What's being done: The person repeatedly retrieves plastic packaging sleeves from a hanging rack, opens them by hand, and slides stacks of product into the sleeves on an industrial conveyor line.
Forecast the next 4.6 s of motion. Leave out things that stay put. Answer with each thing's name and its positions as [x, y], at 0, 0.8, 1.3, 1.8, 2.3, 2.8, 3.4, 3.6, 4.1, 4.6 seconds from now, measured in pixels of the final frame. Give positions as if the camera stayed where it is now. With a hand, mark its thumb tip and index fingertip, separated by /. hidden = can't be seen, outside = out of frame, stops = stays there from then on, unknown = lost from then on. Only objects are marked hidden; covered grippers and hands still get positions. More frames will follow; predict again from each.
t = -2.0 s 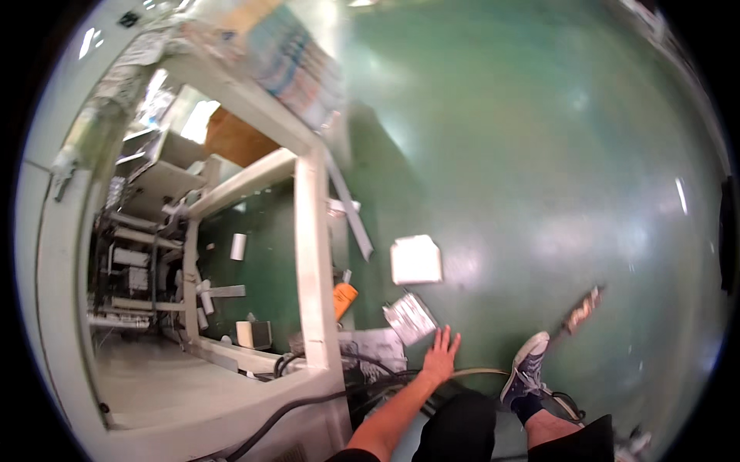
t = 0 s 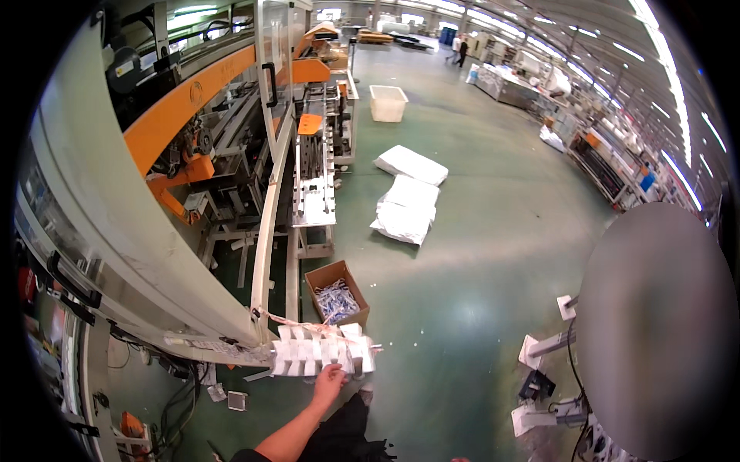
pink plastic tie strap: [308, 327] [308, 327] [308, 327] [308, 327] [308, 327] [308, 327] [308, 327] [308, 327] [308, 327] [325, 327]
left hand: [343, 373]/[342, 367] [333, 357]/[321, 361] [337, 264]/[334, 264] [319, 138]/[320, 142] [295, 140]/[301, 139] [329, 160]/[330, 163] [393, 357]/[392, 368] [385, 348]/[382, 354] [386, 347]/[385, 349] [386, 354]/[386, 353]
right hand: [457, 459]/outside [518, 326]/[520, 332] [462, 234]/[463, 239] [452, 214]/[455, 217] [410, 182]/[410, 187] [411, 187]/[414, 191] [371, 294]/[372, 299] [382, 314]/[383, 318] [373, 335]/[375, 334] [380, 335]/[382, 335]

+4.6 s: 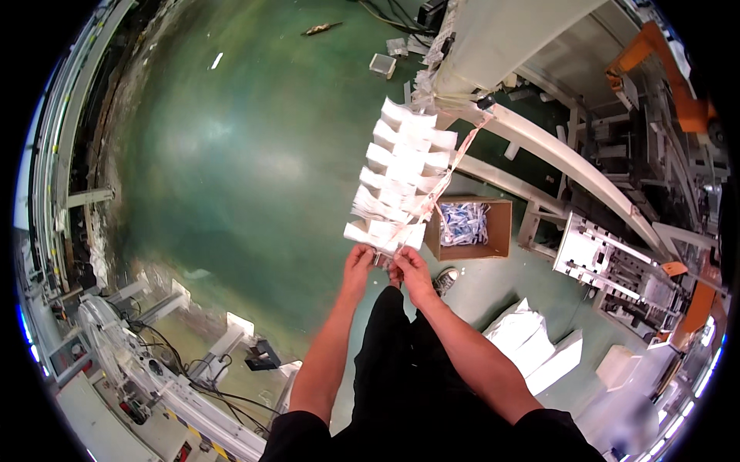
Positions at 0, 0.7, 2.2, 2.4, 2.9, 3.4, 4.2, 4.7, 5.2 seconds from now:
stack of printed plastic sleeves: [369, 237] [369, 237] [369, 237] [375, 243] [373, 254] [369, 288] [526, 374] [679, 318] [679, 276]
pink plastic tie strap: [438, 191] [437, 191] [464, 198] [504, 176] [467, 131] hidden hidden hidden hidden
left hand: [370, 251]/[372, 251] [373, 250]/[380, 254] [359, 260]/[349, 229] [354, 253]/[362, 225] [355, 263]/[358, 254] [358, 312]/[364, 305] [507, 385]/[545, 360] [591, 316]/[605, 295] [610, 273]/[619, 259]
right hand: [397, 255]/[396, 258] [396, 259]/[395, 262] [500, 260]/[498, 256] [516, 256]/[525, 243] [393, 310]/[396, 303] [381, 320]/[382, 312] [524, 399]/[535, 393] unknown

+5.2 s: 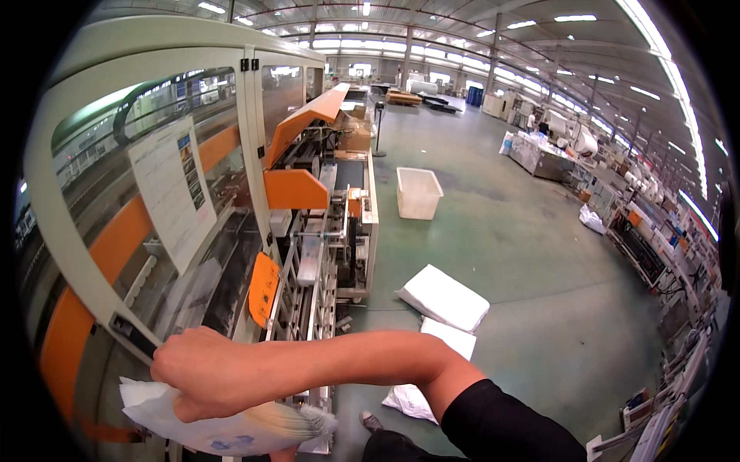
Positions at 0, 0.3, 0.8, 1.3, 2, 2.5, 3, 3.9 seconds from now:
stack of printed plastic sleeves: [231, 427] [221, 376] [290, 386] [296, 386] [295, 386] [300, 390] stops
left hand: [296, 438]/[279, 421] [283, 446]/[266, 433] [277, 451]/[278, 449] [279, 439]/[279, 442] [280, 433]/[280, 442] [284, 437]/[282, 446] stops
right hand: [198, 400]/[197, 381] [208, 301]/[204, 286] [307, 322]/[312, 319] [315, 331]/[318, 329] stops

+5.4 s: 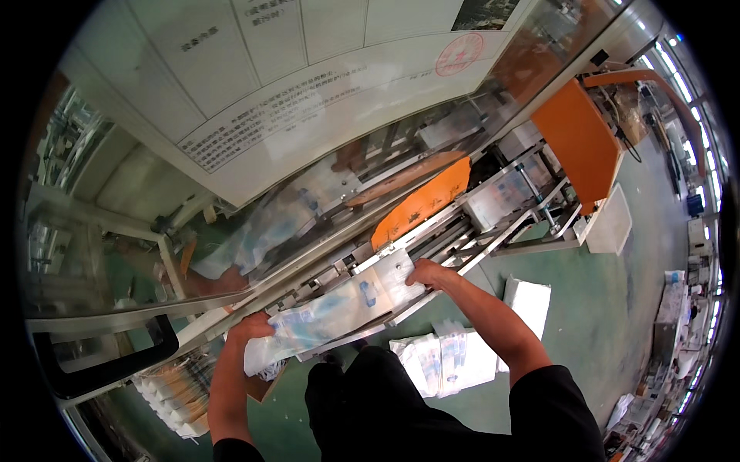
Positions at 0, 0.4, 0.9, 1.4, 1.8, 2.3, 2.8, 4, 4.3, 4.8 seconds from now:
stack of printed plastic sleeves: [335, 313] [331, 310] [332, 311] [341, 309] [345, 308] [331, 332] [340, 336] [336, 310] [345, 305] [345, 305]
left hand: [271, 333]/[265, 324] [270, 325]/[266, 320] [275, 326]/[272, 322] [278, 328]/[279, 318] [297, 335]/[288, 310] [359, 311]/[366, 299] [367, 309]/[367, 299] [392, 271]/[400, 258] [386, 324]/[388, 318] [417, 327]/[416, 320]
right hand: [407, 284]/[410, 277] [408, 282]/[412, 277] [405, 278]/[406, 274] [412, 283]/[406, 275] [402, 296]/[396, 279] [381, 320]/[375, 311] [387, 314]/[387, 304] [408, 288]/[412, 282] [407, 280]/[408, 277] [399, 275]/[395, 272]

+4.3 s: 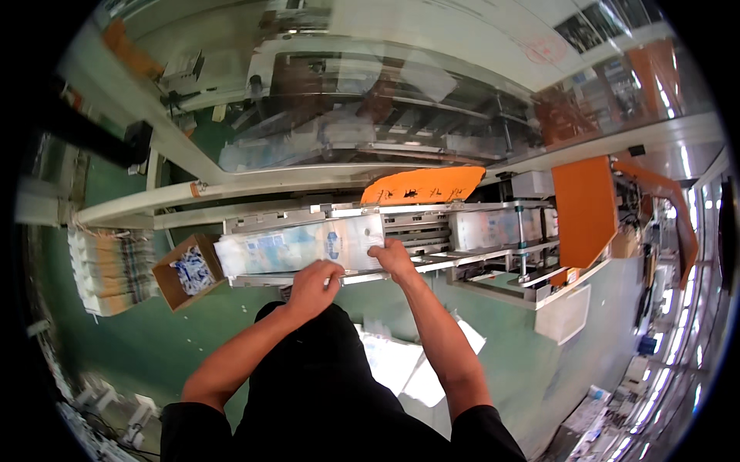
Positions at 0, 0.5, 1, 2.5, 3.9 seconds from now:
left hand: [335, 278]/[339, 273] [361, 295]/[365, 288] [368, 283]/[358, 266] [369, 267]/[364, 259] [374, 258]/[361, 250]
right hand: [370, 251]/[371, 250] [365, 242]/[361, 239] [359, 229]/[354, 225] [380, 250]/[376, 241] [385, 245]/[384, 243]

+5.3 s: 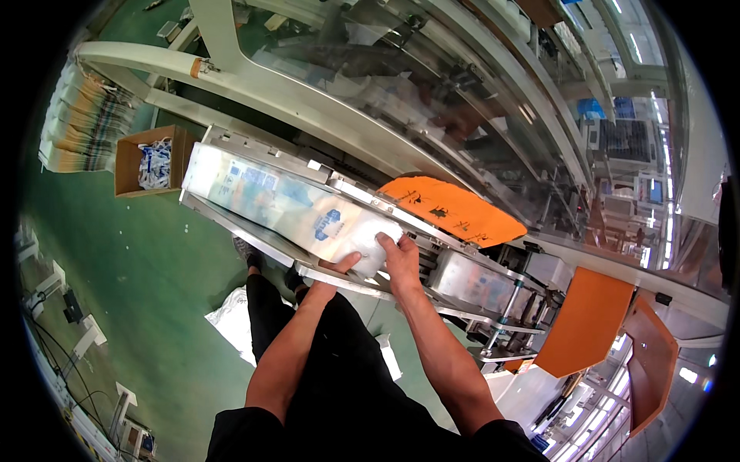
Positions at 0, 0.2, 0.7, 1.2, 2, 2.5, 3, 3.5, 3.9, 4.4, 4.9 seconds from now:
left hand: [357, 257]/[345, 235] [357, 256]/[345, 234] [354, 257]/[344, 236] [356, 255]/[345, 233] [355, 252]/[347, 233] [353, 254]/[344, 234] [358, 253]/[348, 232] [357, 252]/[347, 232] [355, 251]/[343, 231] [337, 256]/[339, 243] [346, 233]/[351, 206]
right hand: [381, 235]/[379, 233] [380, 236]/[380, 232] [380, 237]/[379, 231] [377, 235]/[374, 232] [381, 238]/[381, 232] [382, 239]/[379, 230] [383, 233]/[378, 228] [377, 248]/[385, 234] [377, 241]/[378, 232] [369, 240]/[368, 236] [365, 242]/[368, 241]

